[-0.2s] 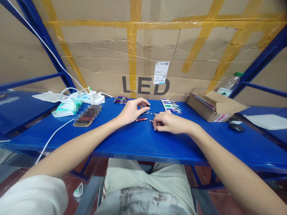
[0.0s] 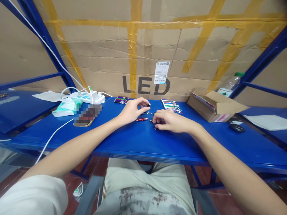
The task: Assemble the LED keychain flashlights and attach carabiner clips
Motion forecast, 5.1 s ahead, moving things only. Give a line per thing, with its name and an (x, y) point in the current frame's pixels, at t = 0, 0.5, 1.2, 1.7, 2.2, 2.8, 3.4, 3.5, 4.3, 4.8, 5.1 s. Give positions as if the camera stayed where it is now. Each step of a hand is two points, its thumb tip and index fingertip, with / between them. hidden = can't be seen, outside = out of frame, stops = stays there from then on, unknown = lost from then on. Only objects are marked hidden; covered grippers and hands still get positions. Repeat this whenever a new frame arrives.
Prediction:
black keychain flashlight: (146, 106) (146, 107) (149, 114) (148, 114) (149, 111) (147, 109) (148, 110) (149, 110) (149, 112) stops
small flashlight end cap: hidden hidden hidden hidden hidden (159, 123) (158, 107) (157, 109) (155, 112) stops
left hand: (150, 108)/(149, 105) (149, 109)/(149, 106) (155, 118)/(153, 115) (154, 117)/(152, 114) (153, 115)/(152, 112) (153, 112)/(150, 108) (154, 115)/(151, 108) (154, 115)/(151, 110) (154, 114)/(154, 113) (153, 115)/(152, 114) (152, 113)/(150, 113)
right hand: (156, 127)/(155, 125) (157, 129)/(154, 126) (159, 113)/(163, 106) (157, 115)/(159, 108) (160, 113)/(161, 110) (163, 129)/(165, 130) (158, 109)/(161, 109) (157, 110)/(160, 110) (155, 112)/(157, 113) (153, 114)/(157, 115) (153, 114)/(155, 115)

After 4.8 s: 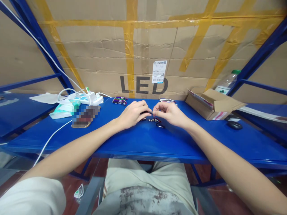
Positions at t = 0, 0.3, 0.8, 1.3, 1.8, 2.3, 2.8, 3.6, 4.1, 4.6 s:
black carabiner clip: (160, 125) (160, 125) (160, 125) (160, 125) (160, 125) (160, 125) (159, 124) (160, 118) (155, 112) (154, 109)
right hand: (152, 113)/(155, 114) (151, 113)/(154, 115) (152, 114)/(155, 114) (153, 111)/(153, 114) (149, 112)/(154, 116) (156, 119)/(160, 118) (158, 128)/(162, 128) (157, 112)/(161, 113) (154, 112)/(156, 110) (153, 113)/(155, 109)

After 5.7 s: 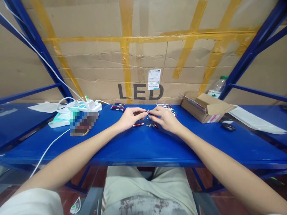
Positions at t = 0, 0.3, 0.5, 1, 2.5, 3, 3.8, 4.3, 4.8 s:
black carabiner clip: (150, 113) (150, 113) (149, 113) (149, 113) (151, 116) (151, 115) (151, 115) (151, 115) (152, 119)
left hand: (149, 114)/(147, 112) (149, 114)/(147, 112) (150, 115)/(148, 112) (149, 115)/(148, 112) (150, 117)/(150, 113) (150, 116)/(149, 113) (149, 116)/(149, 115) (147, 114)/(147, 113) (148, 119)/(146, 118)
right hand: (149, 116)/(145, 115) (149, 117)/(146, 117) (149, 117)/(147, 119) (149, 117)/(147, 120) (149, 119)/(154, 125) (151, 115)/(156, 121) (149, 115)/(155, 123) (150, 116)/(155, 121) (151, 118)/(155, 124)

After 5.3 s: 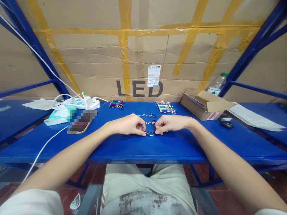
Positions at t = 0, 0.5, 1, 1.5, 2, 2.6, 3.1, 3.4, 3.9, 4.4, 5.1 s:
left hand: (148, 136)/(144, 134) (147, 137)/(144, 134) (145, 136)/(142, 134) (140, 121)/(138, 120) (138, 120)/(137, 118) stops
right hand: (155, 134)/(162, 135) (151, 133)/(154, 130) (151, 134)/(153, 133) (148, 119)/(149, 120) (146, 123)/(145, 123) (147, 124)/(148, 125) (149, 125)/(147, 123) (149, 125)/(147, 124) (147, 124)/(146, 124) (148, 125)/(146, 124) (148, 124)/(148, 125)

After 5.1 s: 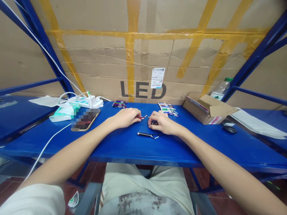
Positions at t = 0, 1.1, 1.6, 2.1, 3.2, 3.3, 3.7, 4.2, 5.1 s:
red keychain flashlight: (141, 118) (141, 118) (141, 117) (143, 117) (145, 115) stops
left hand: (140, 119)/(139, 118) (140, 120)/(139, 119) (140, 120)/(139, 119) (143, 119)/(143, 119) (148, 117)/(147, 116) (148, 117)/(147, 116) (146, 115)/(147, 114) stops
right hand: (150, 126)/(150, 126) (148, 121)/(149, 124) (150, 124)/(147, 122) (151, 117)/(150, 113) (151, 115)/(150, 109) (151, 116)/(149, 109) (154, 113)/(153, 112) (151, 124)/(152, 125) (149, 123)/(151, 125)

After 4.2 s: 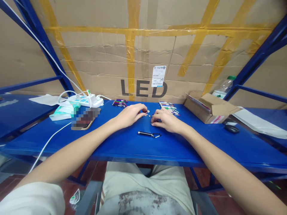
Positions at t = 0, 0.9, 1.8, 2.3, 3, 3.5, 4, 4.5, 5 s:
red keychain flashlight: (145, 111) (145, 112) (145, 113) (147, 117) (147, 116) (146, 110) (147, 113) (146, 110) (145, 111)
left hand: (146, 114)/(147, 112) (146, 115)/(147, 113) (144, 116)/(145, 114) (147, 120)/(147, 119) (147, 118)/(148, 117) (149, 113)/(149, 111) (150, 115)/(149, 110) (147, 113)/(148, 111) (147, 114)/(148, 111)
right hand: (152, 123)/(153, 124) (150, 122)/(151, 124) (152, 123)/(150, 120) (152, 116)/(150, 110) (156, 112)/(154, 108) (154, 123)/(155, 124) (151, 123)/(155, 123) (151, 123)/(154, 124) (150, 121)/(153, 123)

